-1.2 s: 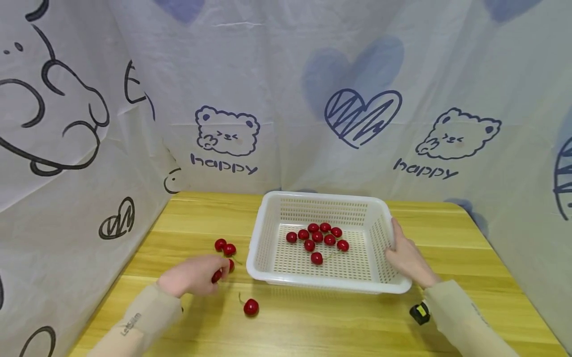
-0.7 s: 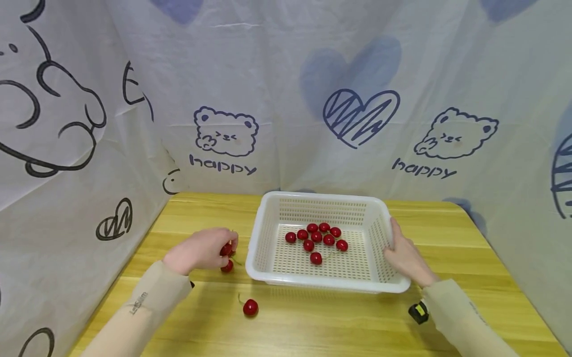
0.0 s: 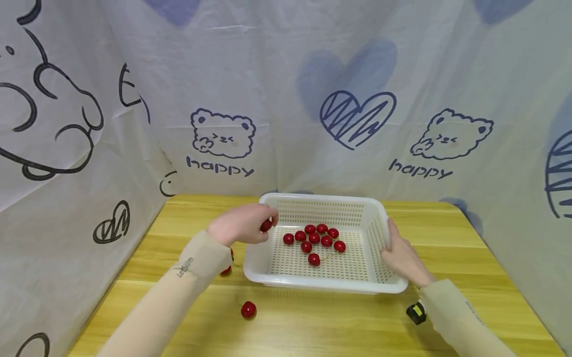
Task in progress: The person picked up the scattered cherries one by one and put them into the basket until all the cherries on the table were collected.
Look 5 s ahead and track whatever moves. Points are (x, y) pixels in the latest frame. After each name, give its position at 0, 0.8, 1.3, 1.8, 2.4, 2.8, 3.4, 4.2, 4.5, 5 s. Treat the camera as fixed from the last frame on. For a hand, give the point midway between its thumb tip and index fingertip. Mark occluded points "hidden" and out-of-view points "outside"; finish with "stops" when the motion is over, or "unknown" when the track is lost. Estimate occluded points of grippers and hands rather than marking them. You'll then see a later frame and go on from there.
red cherry: (266, 225) (307, 224) (323, 237) (323, 244) (319, 247) stops
left hand: (268, 229) (308, 226) (320, 238) (317, 245) (314, 249) (315, 247) (311, 233) (274, 209) (260, 210) (242, 212)

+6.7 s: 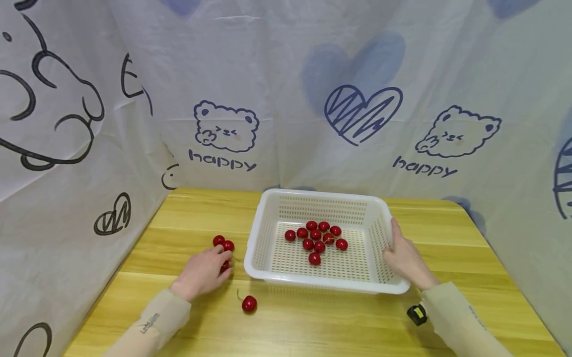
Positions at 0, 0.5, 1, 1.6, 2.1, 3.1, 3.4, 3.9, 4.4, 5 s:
red cherry: (225, 265) (225, 269) hidden hidden (222, 241) (264, 204) (286, 203) (299, 211) (302, 214) (301, 222)
left hand: (232, 262) (227, 271) (224, 271) (222, 263) (225, 243) (267, 209) (287, 208) (297, 212) (297, 218) (296, 225)

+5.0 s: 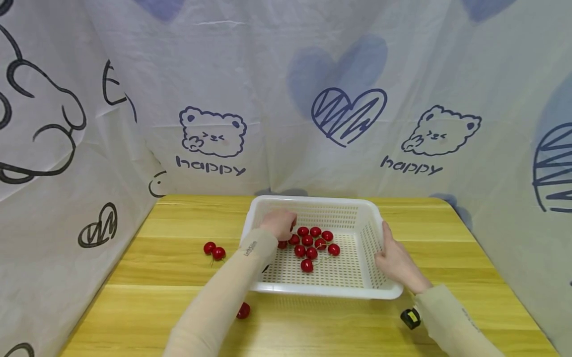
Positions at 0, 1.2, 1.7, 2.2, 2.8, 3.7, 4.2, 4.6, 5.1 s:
left hand: (288, 228) (286, 229) (285, 219) (274, 201) (235, 197) (215, 233) (216, 243) (214, 246) (211, 254)

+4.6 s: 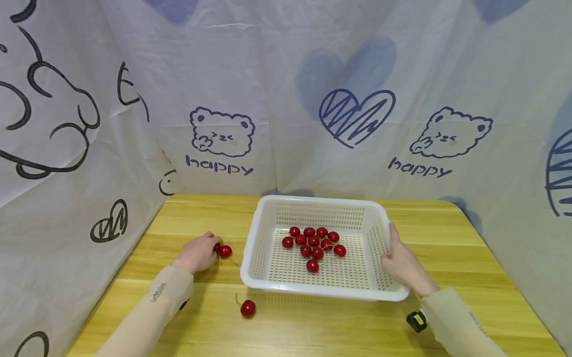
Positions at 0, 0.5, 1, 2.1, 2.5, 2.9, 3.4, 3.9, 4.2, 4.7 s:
red cherry: (217, 248) (215, 251) (214, 253) (208, 245) (213, 233) (224, 219) (250, 212) (278, 205) (291, 209) (294, 225)
left hand: (221, 244) (218, 252) (216, 255) (212, 248) (217, 234) (230, 222) (259, 203) (285, 202) (296, 206) (299, 222)

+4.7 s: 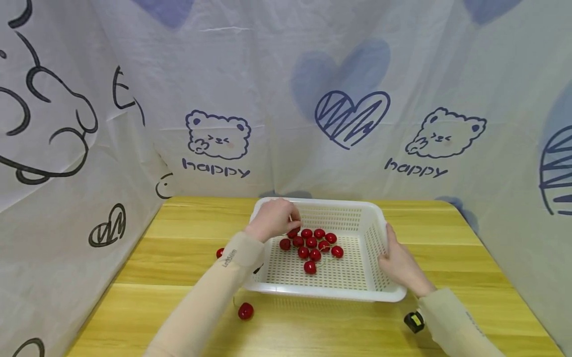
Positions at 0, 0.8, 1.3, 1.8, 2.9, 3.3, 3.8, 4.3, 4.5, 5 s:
red cherry: (291, 227) (289, 248) (290, 256) (292, 256) stops
left hand: (297, 224) (292, 244) (292, 248) (294, 248) (292, 233) (293, 220) (277, 214) (251, 212) (243, 216) (231, 231)

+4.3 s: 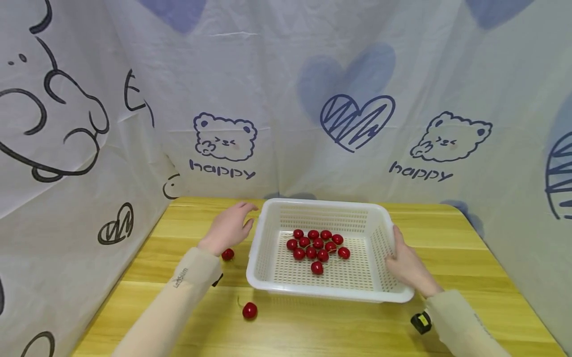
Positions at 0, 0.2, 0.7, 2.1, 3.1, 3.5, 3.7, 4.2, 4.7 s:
red cherry: (228, 254) (228, 254) (228, 254) (227, 261) (225, 259) (224, 252) (224, 247) (224, 235) (228, 224)
left hand: (256, 213) (248, 217) (236, 231) (234, 260) (233, 255) (232, 250) (232, 245) (233, 234) (237, 222)

